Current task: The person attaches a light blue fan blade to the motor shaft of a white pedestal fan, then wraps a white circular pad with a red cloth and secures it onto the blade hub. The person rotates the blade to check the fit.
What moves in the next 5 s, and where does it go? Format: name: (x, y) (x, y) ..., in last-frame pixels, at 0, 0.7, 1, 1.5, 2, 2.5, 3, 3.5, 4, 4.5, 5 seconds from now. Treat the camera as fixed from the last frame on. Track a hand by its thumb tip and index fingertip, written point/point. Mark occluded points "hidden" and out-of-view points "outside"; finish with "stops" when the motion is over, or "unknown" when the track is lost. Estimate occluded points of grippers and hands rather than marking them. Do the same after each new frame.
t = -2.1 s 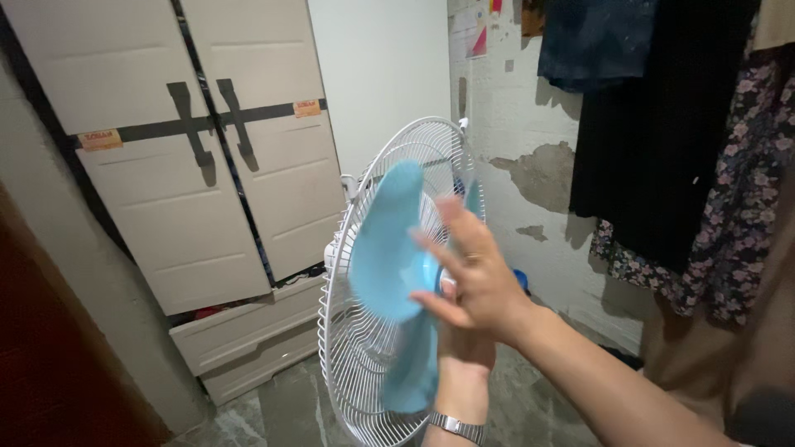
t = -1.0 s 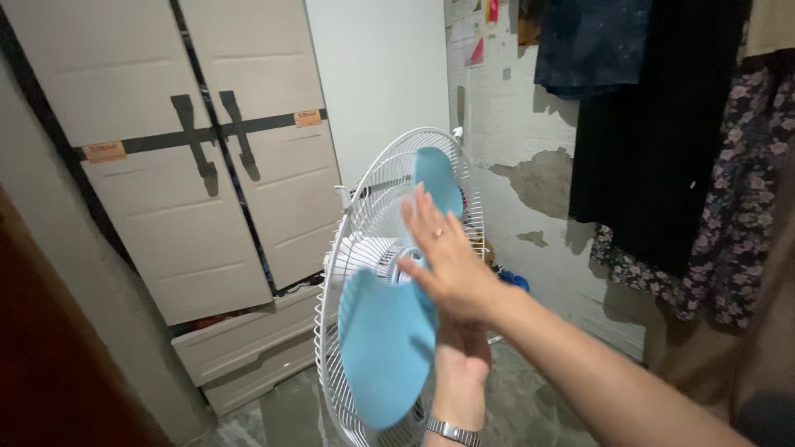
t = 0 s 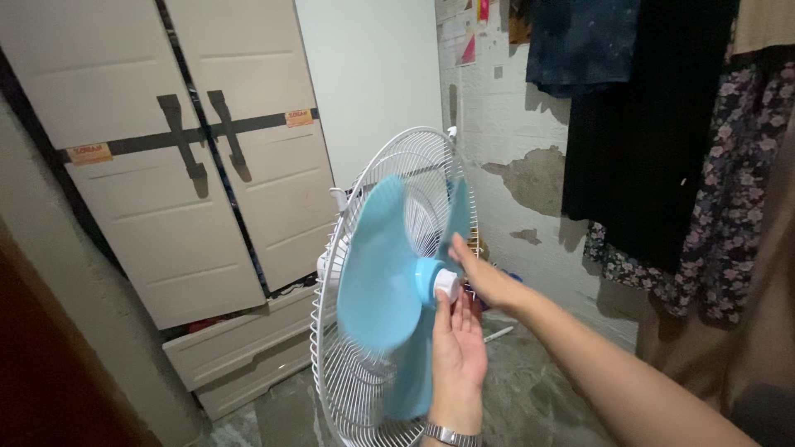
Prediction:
left hand: (436, 295)/(453, 285) (437, 293)/(452, 282) (445, 349)/(467, 345) (402, 361)/(405, 351) (399, 355)/(411, 343) stops
right hand: (458, 238)/(450, 249) (449, 267)/(455, 242) (446, 279)/(449, 276) (440, 303)/(437, 275) (442, 297)/(449, 271) (455, 277)/(451, 295) (452, 274)/(451, 280) (439, 302)/(443, 262) (445, 294)/(450, 275) (437, 307)/(448, 260) (443, 307)/(447, 268)

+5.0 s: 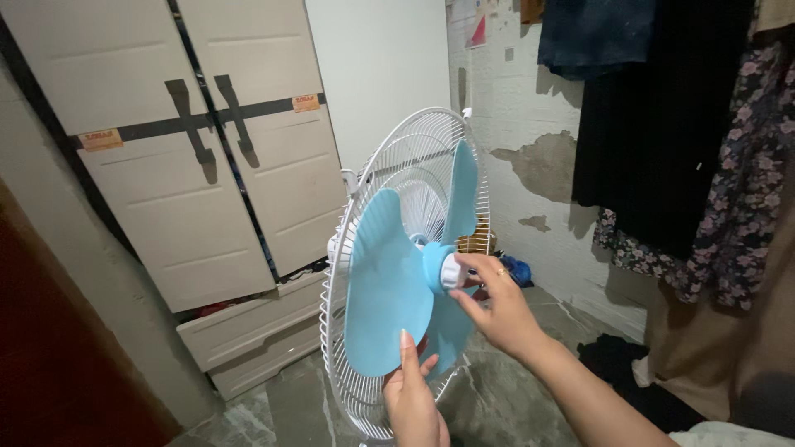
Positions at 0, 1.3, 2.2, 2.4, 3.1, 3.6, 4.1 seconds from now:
right hand: (454, 295)/(458, 256) (459, 259)/(462, 277) (453, 280)/(461, 260) (454, 286)/(466, 247) (453, 292)/(470, 238) (452, 297)/(454, 256) (449, 279)/(460, 261)

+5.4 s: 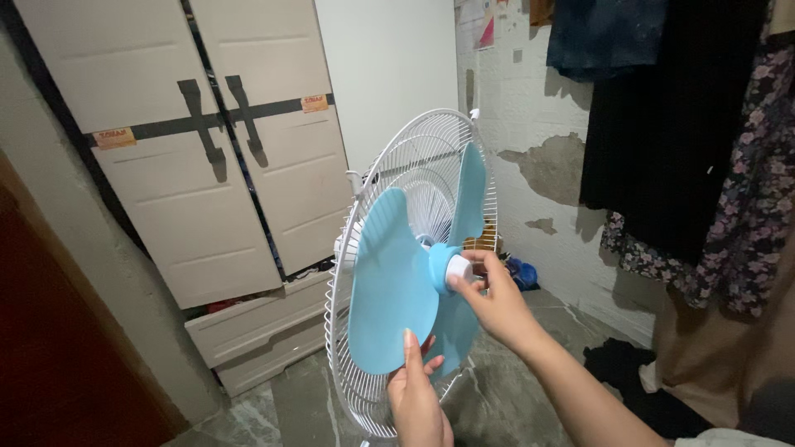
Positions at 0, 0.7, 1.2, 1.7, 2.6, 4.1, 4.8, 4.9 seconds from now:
left hand: (408, 337)/(420, 327) (407, 338)/(420, 329) (408, 340)/(418, 330) (407, 339)/(420, 331) (411, 345)/(422, 337) (431, 352)/(442, 342) (416, 346)/(428, 337) (417, 346)/(430, 339)
right hand: (451, 282)/(463, 256) (454, 287)/(459, 257) (460, 275)/(461, 271) (453, 271)/(460, 273) (452, 264)/(461, 269) (456, 261)/(468, 262) (448, 269)/(461, 259) (447, 271)/(461, 258)

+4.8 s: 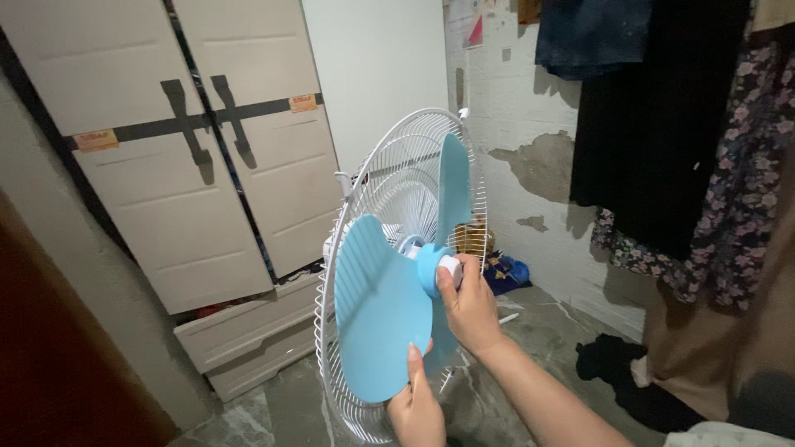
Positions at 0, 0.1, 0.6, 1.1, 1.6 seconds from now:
left hand: (411, 351)/(424, 342) (412, 352)/(426, 343) (426, 346)/(431, 341) (436, 367)/(448, 360) (393, 333)/(291, 280)
right hand: (443, 272)/(455, 262) (442, 274)/(455, 261) (444, 250)/(465, 263) (445, 260)/(459, 263) (450, 254)/(465, 266)

